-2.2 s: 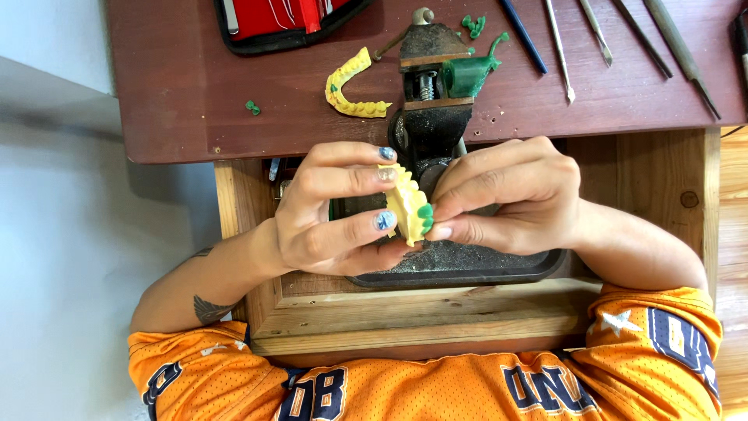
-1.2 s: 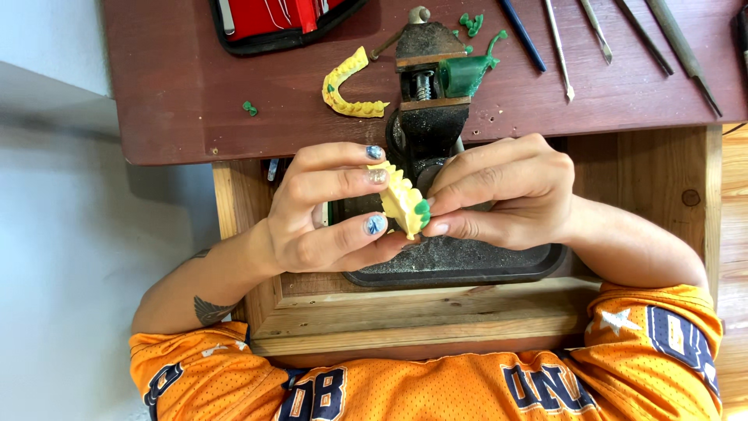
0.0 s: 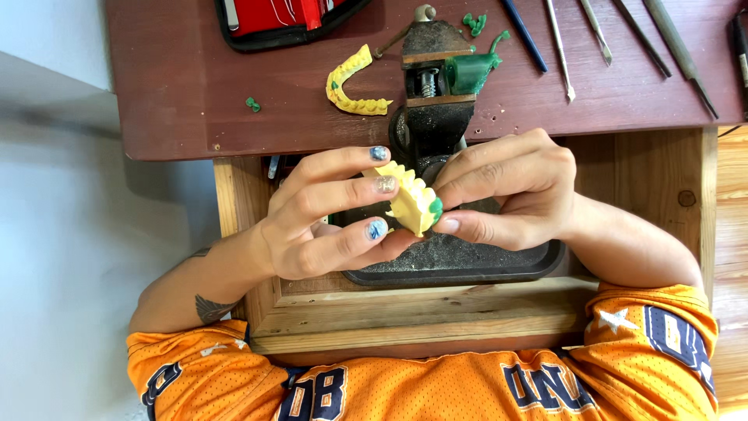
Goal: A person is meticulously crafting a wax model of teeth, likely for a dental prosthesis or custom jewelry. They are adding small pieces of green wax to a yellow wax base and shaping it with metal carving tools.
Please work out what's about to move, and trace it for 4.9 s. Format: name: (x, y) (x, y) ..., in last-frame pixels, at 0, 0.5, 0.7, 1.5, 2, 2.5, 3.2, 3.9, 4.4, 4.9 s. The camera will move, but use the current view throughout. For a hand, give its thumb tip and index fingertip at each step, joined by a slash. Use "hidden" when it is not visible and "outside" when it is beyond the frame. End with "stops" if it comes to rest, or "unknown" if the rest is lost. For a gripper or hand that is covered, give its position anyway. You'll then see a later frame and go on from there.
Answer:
yellow dental model with base: (411, 200) (410, 201) (411, 203) (400, 199) (397, 203) (398, 207) (404, 213) stops
green wax tooth cap: (436, 206) (436, 209) (437, 212) (430, 189) (433, 195) (434, 202) (437, 208) (437, 207) (437, 212) (437, 214)
green wax tooth cap: (437, 215) (437, 218) (438, 219) (428, 203) (428, 206) (429, 211) (434, 217) (433, 215) (434, 220) (433, 223)
green wax tooth cap: hidden hidden hidden (422, 214) (419, 215) (421, 218) hidden hidden hidden (427, 230)
left hand: (415, 236)/(372, 228) (413, 235)/(375, 236) (413, 236)/(376, 238) (398, 247)/(375, 188) (380, 243)/(388, 183) (383, 242)/(394, 189) (398, 255)/(395, 205) (395, 253)/(395, 203) (397, 258)/(397, 207) (397, 256)/(398, 210)
right hand: (438, 226)/(430, 209) (436, 228)/(429, 210) (437, 235)/(428, 211) (432, 233)/(476, 190) (432, 218)/(445, 179) (429, 231)/(439, 186) (431, 235)/(442, 196) (430, 237)/(443, 191) (435, 241)/(444, 199) (425, 242)/(441, 199)

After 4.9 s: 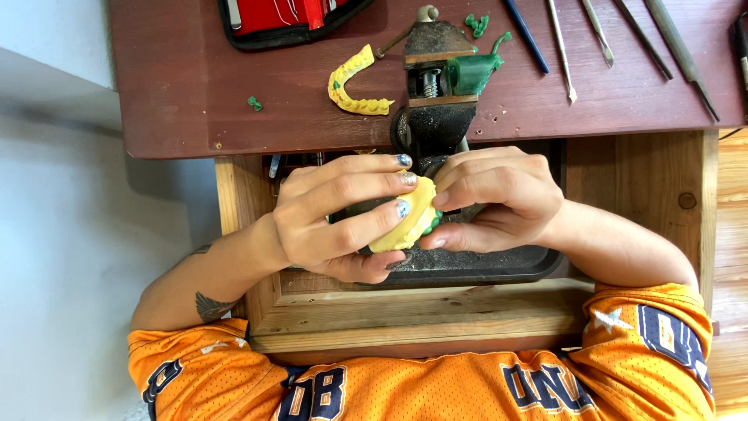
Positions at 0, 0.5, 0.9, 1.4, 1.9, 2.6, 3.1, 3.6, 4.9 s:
yellow dental model with base: (407, 218) (401, 224) (418, 217) (415, 223) (417, 216) (433, 230) (420, 240) (421, 215) (429, 222)
green wax tooth cap: (438, 215) (435, 230) (438, 239) (426, 250) (429, 247) (457, 238) (450, 223) (441, 195) (447, 250)
green wax tooth cap: (434, 223) (425, 238) (425, 244) (413, 251) (416, 248) (445, 248) (441, 233) (428, 190) (435, 257)
green wax tooth cap: (428, 230) (415, 243) (413, 244) (402, 248) (406, 245) (432, 252) (431, 244) (416, 190) hidden
left hand: (398, 256)/(399, 211) (370, 250)/(398, 214) (376, 248)/(405, 214) (400, 256)/(406, 220) (398, 249)/(409, 221) (385, 272)/(415, 227) (388, 281)/(415, 213) (356, 219)/(415, 176) (371, 239)/(416, 255)
right hand: (426, 243)/(441, 200) (421, 256)/(453, 217) (444, 236)/(442, 206) (431, 248)/(434, 224) (439, 252)/(435, 222) (476, 230)/(464, 218) (456, 230)/(455, 205) (451, 241)/(454, 188) (477, 241)/(460, 231)

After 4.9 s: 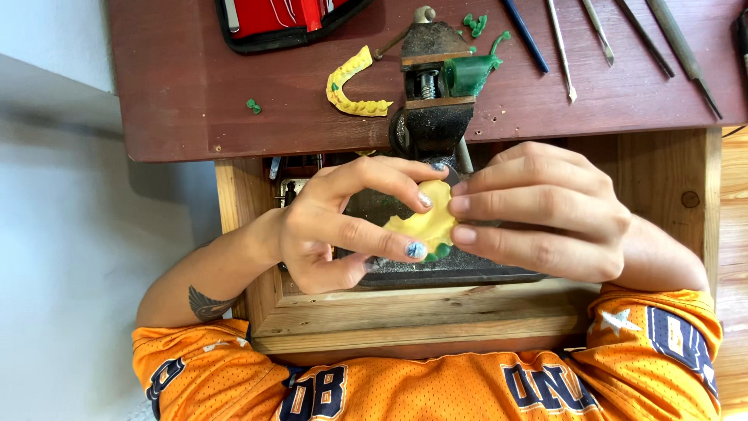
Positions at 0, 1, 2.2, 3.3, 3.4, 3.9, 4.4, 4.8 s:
yellow dental model with base: (425, 222) (423, 231) (417, 231) (412, 229) (411, 228) (412, 223) (394, 191) (406, 203)
green wax tooth cap: (443, 250) (451, 241) (448, 243) (443, 242) (444, 237) (440, 226) (414, 207) (425, 220)
green wax tooth cap: (431, 257) (443, 253) (441, 253) (433, 249) (433, 247) (431, 235) (404, 215) (414, 227)
left hand: (367, 239)/(412, 255) (392, 270)/(410, 242) (382, 277)/(411, 242) (372, 276)/(416, 231) (371, 273)/(415, 227) (372, 264)/(409, 214) (362, 228)/(372, 166) (366, 240)/(390, 175)
right hand: (473, 241)/(456, 230) (470, 253)/(460, 253) (474, 261)/(445, 260) (454, 245)/(437, 256) (457, 242)/(436, 252) (450, 237)/(440, 238) (416, 207)/(428, 185) (435, 217)/(456, 205)

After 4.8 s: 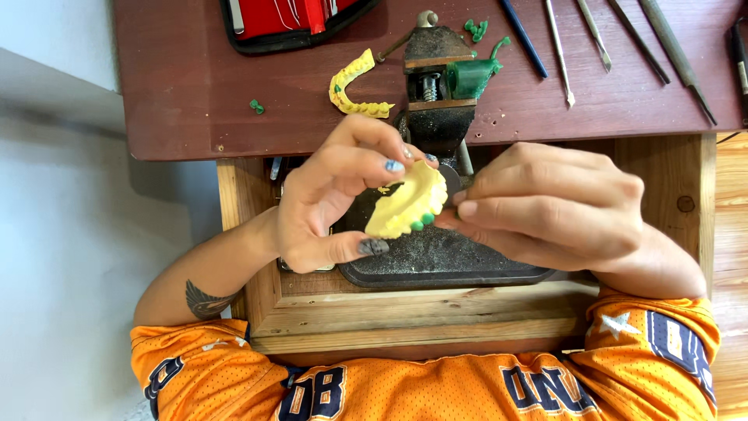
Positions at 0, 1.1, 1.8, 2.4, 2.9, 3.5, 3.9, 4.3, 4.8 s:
yellow dental model with base: (409, 202) (423, 230) (425, 238) (423, 232) (416, 214) (403, 203) (410, 208) (408, 206) (402, 200)
green wax tooth cap: (428, 219) (452, 240) (442, 250) (437, 255) (432, 219) (415, 207) (426, 215) stops
green wax tooth cap: (417, 226) (444, 251) (439, 260) (433, 262) (432, 229) (419, 220) (430, 225) stops
green wax tooth cap: hidden (436, 258) (433, 267) (431, 252) (430, 240) (436, 226) (432, 234) stops
left hand: (369, 238)/(394, 174) (396, 271)/(416, 234) (410, 270)/(416, 249) (416, 264)/(423, 251) (420, 246)/(418, 228) (421, 238)/(403, 216) (418, 234)/(414, 221) (419, 225)/(416, 223) (413, 223)/(414, 229)
right hand: (437, 217)/(459, 204) (490, 252)/(458, 241) (482, 258)/(449, 249) (479, 258)/(442, 244) (434, 254)/(432, 228) (440, 238)/(436, 219) (438, 246)/(438, 229) (435, 240)/(435, 226) (429, 241)/(428, 218)

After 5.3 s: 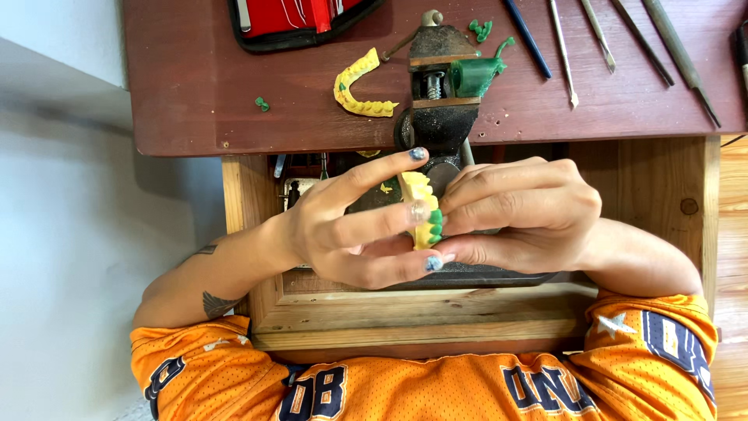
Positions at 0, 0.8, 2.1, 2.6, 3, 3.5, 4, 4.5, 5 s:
yellow dental model with base: (421, 208) (407, 247) (411, 234) (408, 253) (415, 202) (470, 151) (483, 204) (452, 174) (453, 178)
green wax tooth cap: (436, 218) (442, 230) (440, 248) (434, 264) (429, 227) (488, 175) (506, 207) (518, 158) (530, 112)
green wax tooth cap: (436, 229) (430, 239) (433, 255) (423, 272) (411, 228) (454, 165) (468, 203) (449, 181) (453, 193)
green wax tooth cap: (434, 239) hidden hidden (413, 277) (403, 229) (458, 179) (482, 227) (458, 196) (459, 205)
left hand: (432, 248)/(429, 258) (374, 277)/(426, 230) (375, 260)/(413, 259) (377, 275)/(397, 246) (394, 225)/(395, 194) (439, 182)/(429, 154) (454, 246)/(459, 215) (439, 221)/(429, 182) (443, 223)/(430, 189)
right hand: (438, 258)/(438, 231) (439, 249)/(453, 225) (430, 264)/(444, 237) (456, 252)/(444, 241) (463, 227)/(453, 218) (510, 168)/(516, 161) (545, 212)/(517, 198) (534, 160)/(516, 150) (519, 89)/(526, 76)

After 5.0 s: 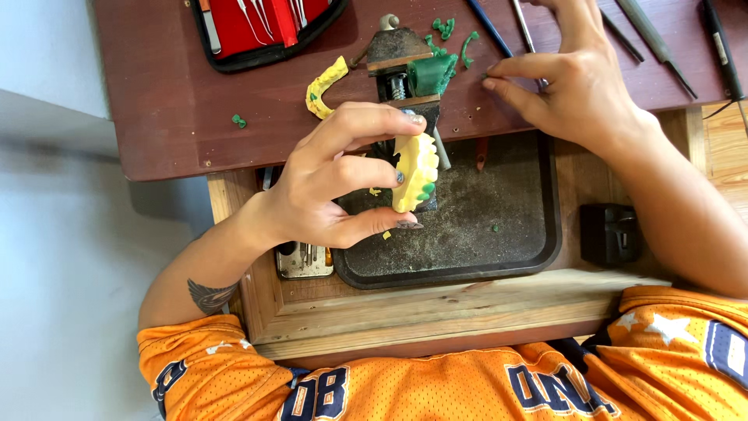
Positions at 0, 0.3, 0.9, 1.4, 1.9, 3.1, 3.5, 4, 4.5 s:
green wax tooth cap: (481, 94) (484, 74) (484, 74) (484, 74) (484, 74) (484, 74) (484, 74) (484, 74) hidden
green wax tooth cap: (429, 187) (438, 191) (439, 188) hidden hidden (488, 69) (488, 69) (488, 69) hidden
green wax tooth cap: (423, 196) (431, 199) (431, 196) (428, 194) (429, 193) hidden (490, 76) (494, 80) hidden
small green wax scrap: (451, 72) (451, 72) (451, 72) (451, 72) (451, 72) (451, 72) (451, 72) (456, 67) (473, 57)
right hand: (485, 79)/(491, 66) (498, 73)/(506, 49) (480, 175)/(459, 168) (484, 192)/(451, 173) (491, 80)/(488, 74) (476, 139)/(480, 139) (490, 75)/(497, 70) (449, 72)/(461, 61) (476, 58)/(485, 62)

